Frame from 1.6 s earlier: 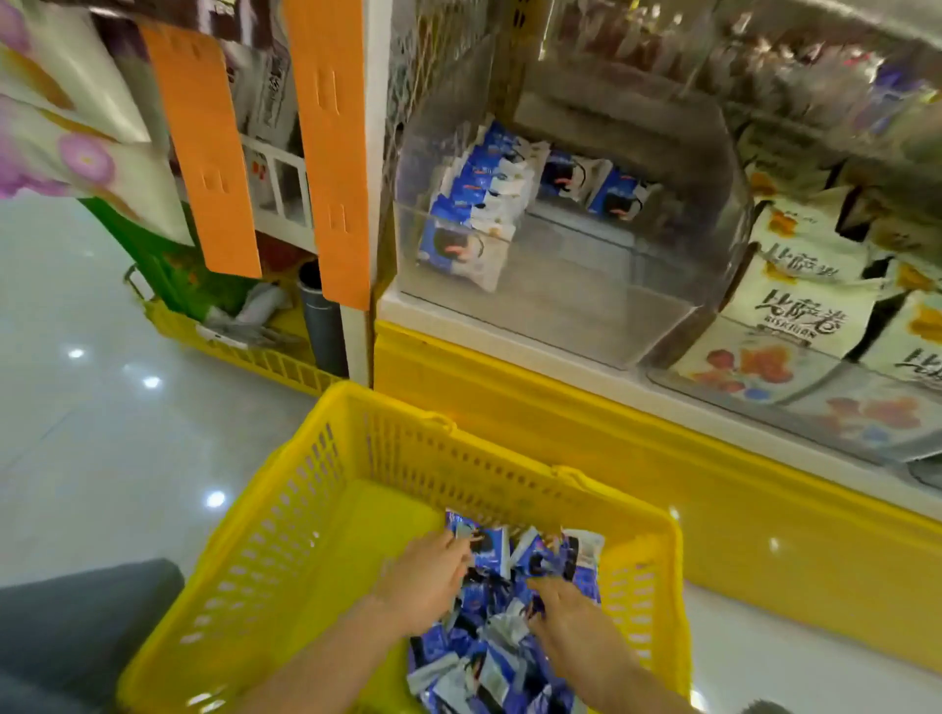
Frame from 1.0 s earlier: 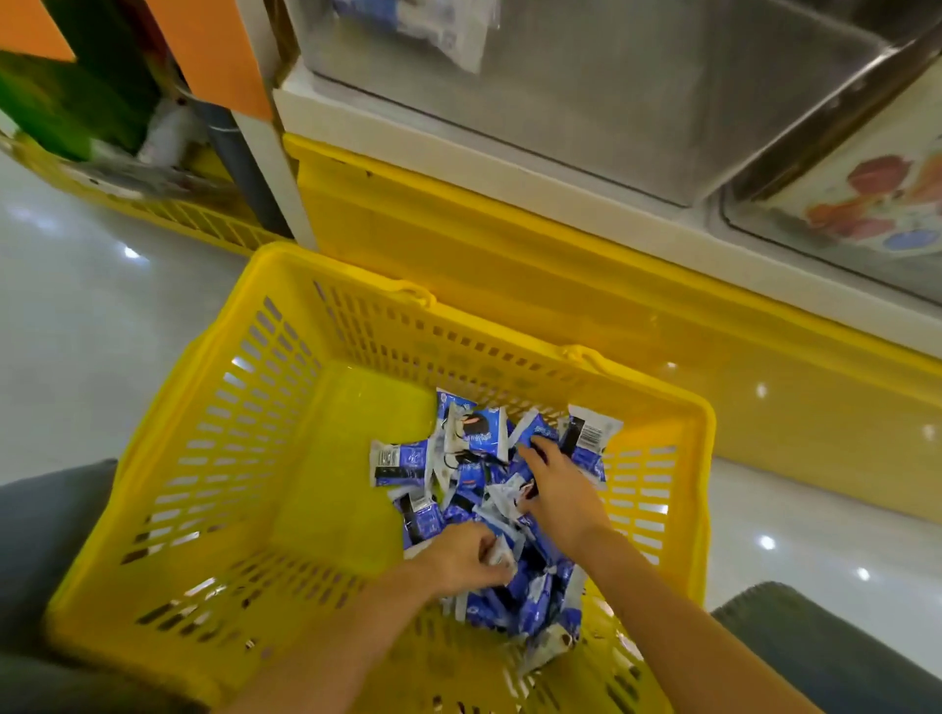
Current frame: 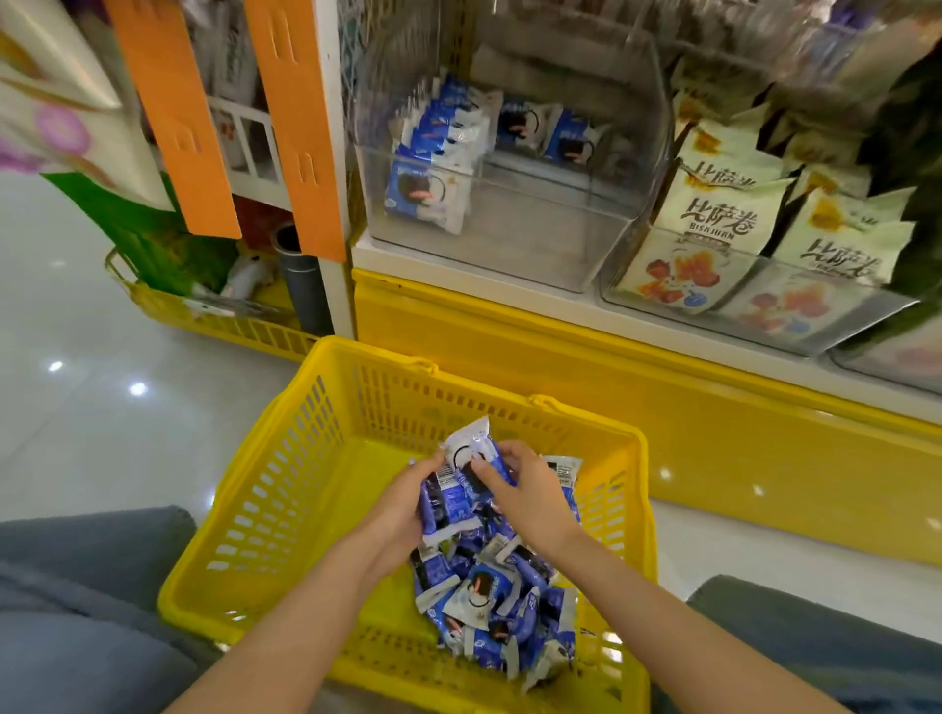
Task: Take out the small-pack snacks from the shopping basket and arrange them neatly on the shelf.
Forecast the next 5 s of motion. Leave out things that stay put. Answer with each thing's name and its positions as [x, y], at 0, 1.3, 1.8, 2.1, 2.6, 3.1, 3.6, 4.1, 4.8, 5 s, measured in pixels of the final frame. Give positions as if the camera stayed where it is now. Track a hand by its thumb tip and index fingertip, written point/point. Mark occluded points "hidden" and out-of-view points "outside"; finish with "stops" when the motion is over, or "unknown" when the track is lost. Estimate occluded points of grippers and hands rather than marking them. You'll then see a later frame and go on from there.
blue and white cookie packet: [475, 453] [503, 219] [526, 116] [521, 124] [525, 116] stops
blue and white cookie packet: [446, 505] [418, 203] [399, 133] [395, 140] [407, 145] [463, 173] [462, 205] [480, 180] [526, 144] [527, 153]
left hand: [450, 452]/[467, 464] [446, 164]/[425, 140] [400, 93]/[393, 83] [388, 90]/[380, 81] [397, 101]/[384, 92] [445, 145]/[447, 156] [434, 144]/[466, 168] [472, 174]/[463, 144] [444, 149]/[446, 179] [444, 155]/[447, 180]
right hand: [470, 456]/[486, 443] [513, 214]/[506, 212] [523, 118]/[542, 103] [524, 125]/[533, 109] [490, 55]/[490, 60] [483, 104]/[477, 125] [513, 229]/[493, 222] [479, 180]/[474, 155] [526, 139]/[534, 116] [527, 140]/[528, 122]

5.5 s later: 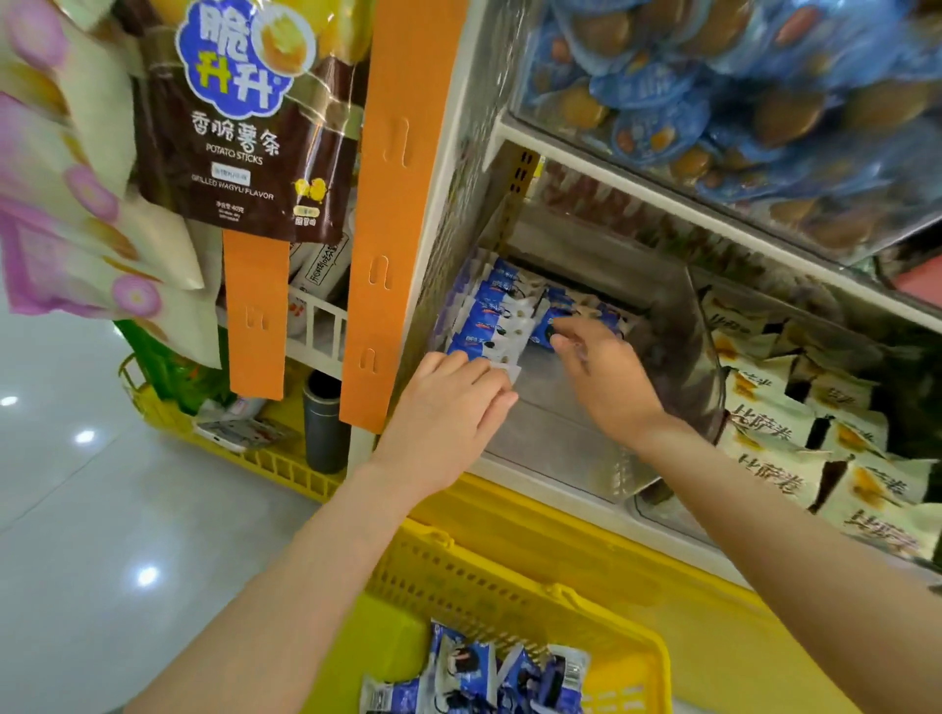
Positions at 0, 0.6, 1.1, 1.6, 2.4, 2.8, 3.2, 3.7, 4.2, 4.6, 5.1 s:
blue and white cookie packet: hidden hidden hidden outside outside [511, 697] [519, 622] [586, 497] [501, 352] [497, 318] [511, 441]
blue and white cookie packet: hidden hidden hidden outside outside outside [471, 667] [484, 566] [408, 418] [399, 420] [411, 420]
left hand: [511, 386]/[505, 390] [472, 628]/[479, 606] outside outside [423, 702]/[418, 711] [458, 694]/[462, 686] [514, 669]/[495, 623] [511, 564]/[492, 505] [420, 405]/[412, 372] [428, 394]/[411, 374] [451, 407]/[423, 375]
right hand: [554, 335]/[553, 317] [536, 674]/[524, 638] outside outside [509, 697]/[499, 708] [502, 689]/[513, 664] [532, 611]/[507, 601] [582, 499]/[599, 466] [513, 356]/[523, 333] [509, 321]/[493, 333] [479, 459]/[489, 422]

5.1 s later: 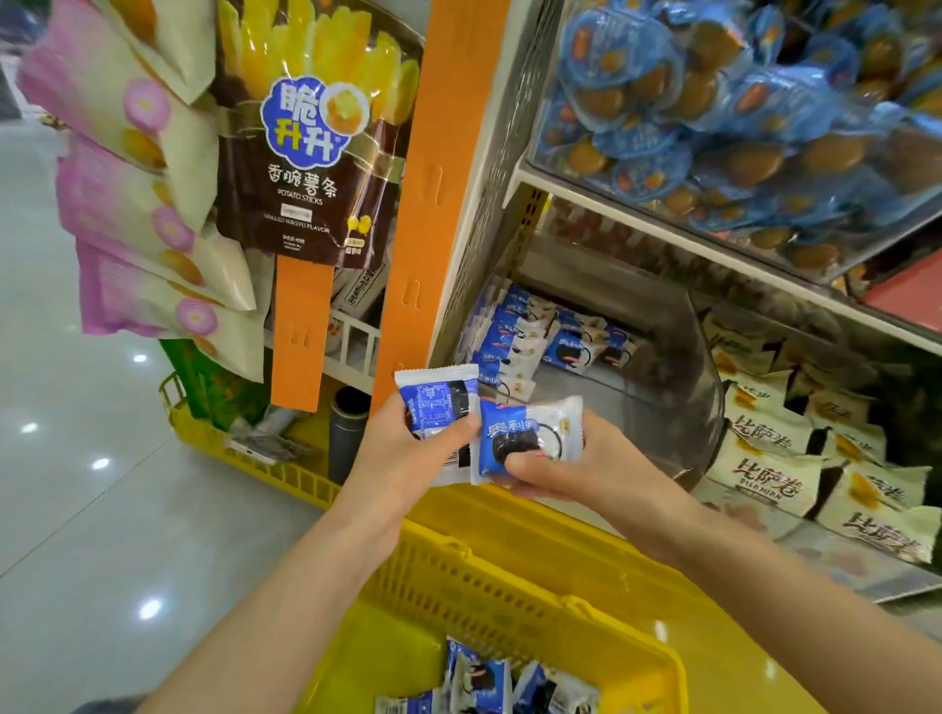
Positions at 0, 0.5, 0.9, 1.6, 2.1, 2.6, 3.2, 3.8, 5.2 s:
blue and white cookie packet: [530, 437] [531, 360] [495, 411] hidden hidden hidden hidden hidden [483, 414]
blue and white cookie packet: [440, 421] [407, 393] [411, 397] [501, 398] [533, 459] [579, 430] [579, 380] [577, 357] [564, 352]
left hand: [476, 408]/[449, 383] [402, 367]/[395, 356] [402, 369]/[395, 357] [499, 403]/[488, 366] [531, 450]/[537, 434] [590, 429]/[602, 419] [578, 382]/[584, 351] [532, 397]/[523, 405] [477, 660]/[482, 637]
right hand: [502, 452]/[510, 422] [538, 347]/[543, 343] [491, 386]/[495, 387] [519, 380]/[506, 385] [580, 519]/[541, 468] [570, 448]/[583, 407] [566, 405]/[575, 347] [567, 359]/[578, 337] [540, 688]/[544, 649]

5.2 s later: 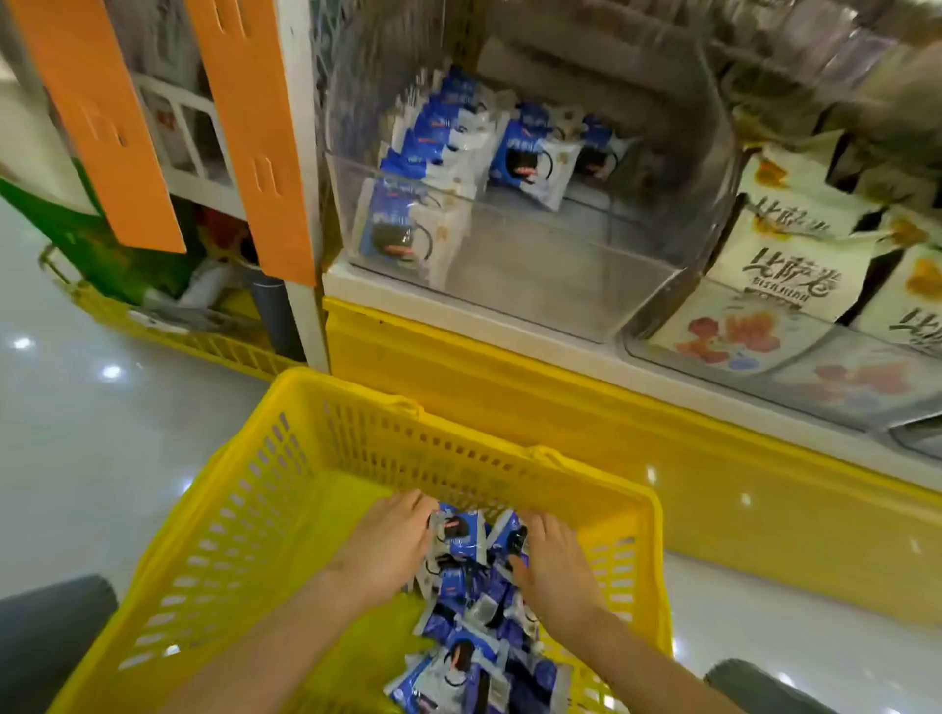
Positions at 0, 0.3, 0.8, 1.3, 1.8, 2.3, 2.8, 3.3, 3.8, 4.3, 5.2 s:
blue and white cookie packet: [508, 536] [508, 536] [508, 541] [478, 511] [483, 495] [532, 382] [566, 159] [526, 181] [525, 170] [524, 156] [524, 156]
blue and white cookie packet: [459, 534] [463, 534] [450, 553] [439, 535] [399, 443] [411, 355] [401, 217] [403, 178] [441, 216] [453, 209] [552, 173]
left hand: [436, 518]/[444, 496] [456, 539]/[459, 512] [455, 553]/[433, 524] [437, 506]/[450, 512] [449, 439]/[458, 412] [436, 335]/[451, 305] [415, 195]/[390, 155] [397, 146]/[387, 122] [439, 221]/[430, 183] [373, 124]/[416, 140] [463, 185]/[465, 184]
right hand: [507, 538]/[513, 502] [518, 546]/[540, 514] [503, 544]/[520, 516] [491, 503]/[494, 502] [500, 469]/[495, 443] [519, 364]/[513, 346] [556, 158]/[598, 127] [522, 190]/[535, 153] [506, 81]/[472, 113] [515, 188]/[483, 208] [544, 160]/[556, 132]

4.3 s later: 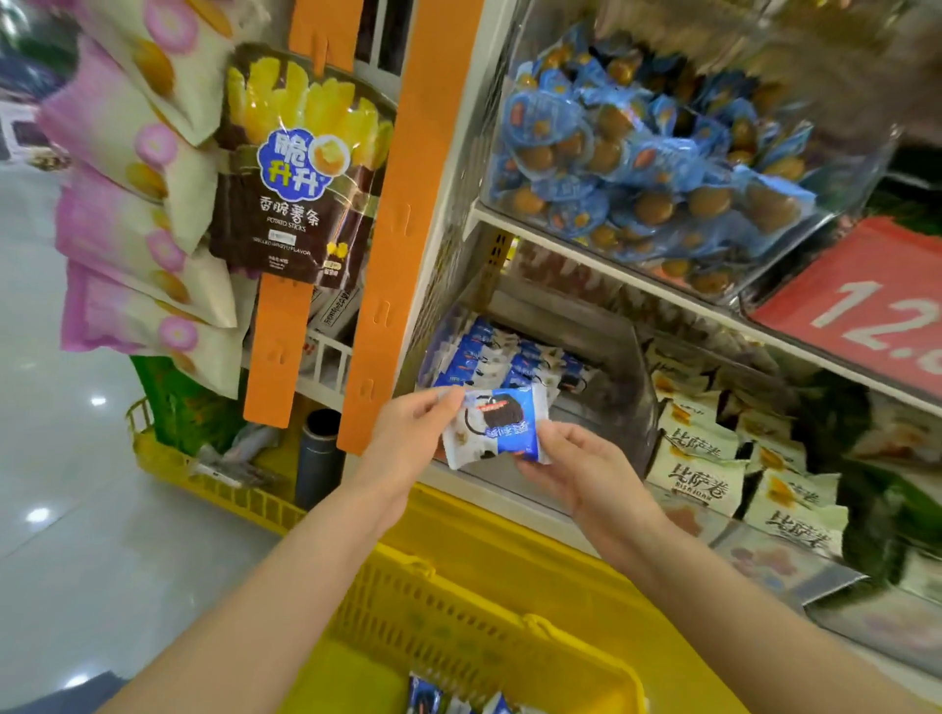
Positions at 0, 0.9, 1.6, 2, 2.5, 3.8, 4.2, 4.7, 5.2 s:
blue and white cookie packet: [495, 425] [547, 393] [523, 411] stops
blue and white cookie packet: outside outside outside outside outside outside [500, 678] [527, 601] [562, 387]
blue and white cookie packet: hidden hidden hidden hidden hidden outside [447, 683] [489, 543] [461, 433]
left hand: [462, 385]/[484, 395] [498, 409]/[495, 403] [491, 411]/[490, 412] [500, 434]/[509, 409] [433, 679]/[438, 679] outside [481, 644]/[482, 643] [518, 547]/[514, 527] [477, 410]/[468, 389]
right hand: [535, 423]/[515, 430] [542, 389]/[549, 371] [520, 374]/[524, 369] [566, 508]/[560, 473] outside/[536, 685] outside [494, 662]/[491, 664] [512, 601]/[515, 568] [544, 384]/[570, 366]

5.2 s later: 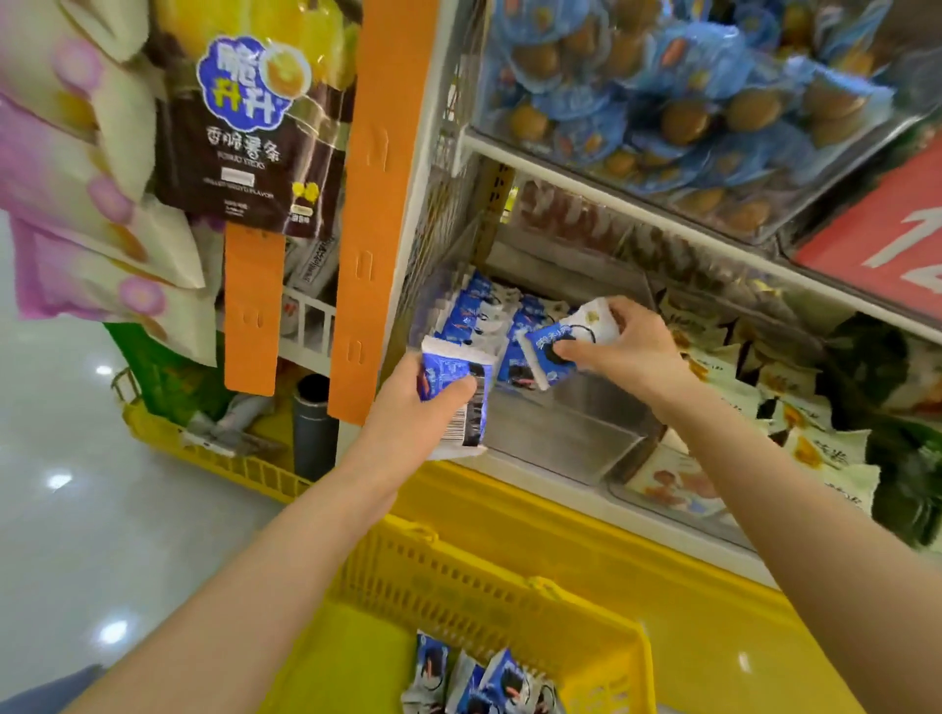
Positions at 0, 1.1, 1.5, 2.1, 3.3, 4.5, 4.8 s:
blue and white cookie packet: [567, 343] [540, 363] [530, 370] [530, 370] [530, 370] hidden hidden
blue and white cookie packet: [455, 397] [507, 378] [488, 406] [510, 436] [527, 402] [520, 377] [520, 377]
left hand: [472, 372]/[462, 348] [494, 374]/[481, 357] [488, 392]/[497, 390] [525, 432]/[536, 402] [500, 370]/[497, 371] [425, 671]/[420, 647] [443, 665]/[428, 658]
right hand: [547, 340]/[576, 320] [518, 344]/[512, 354] [517, 463]/[504, 450] [512, 444]/[510, 403] [541, 354]/[538, 353] [502, 680]/[513, 644] [501, 686]/[512, 670]

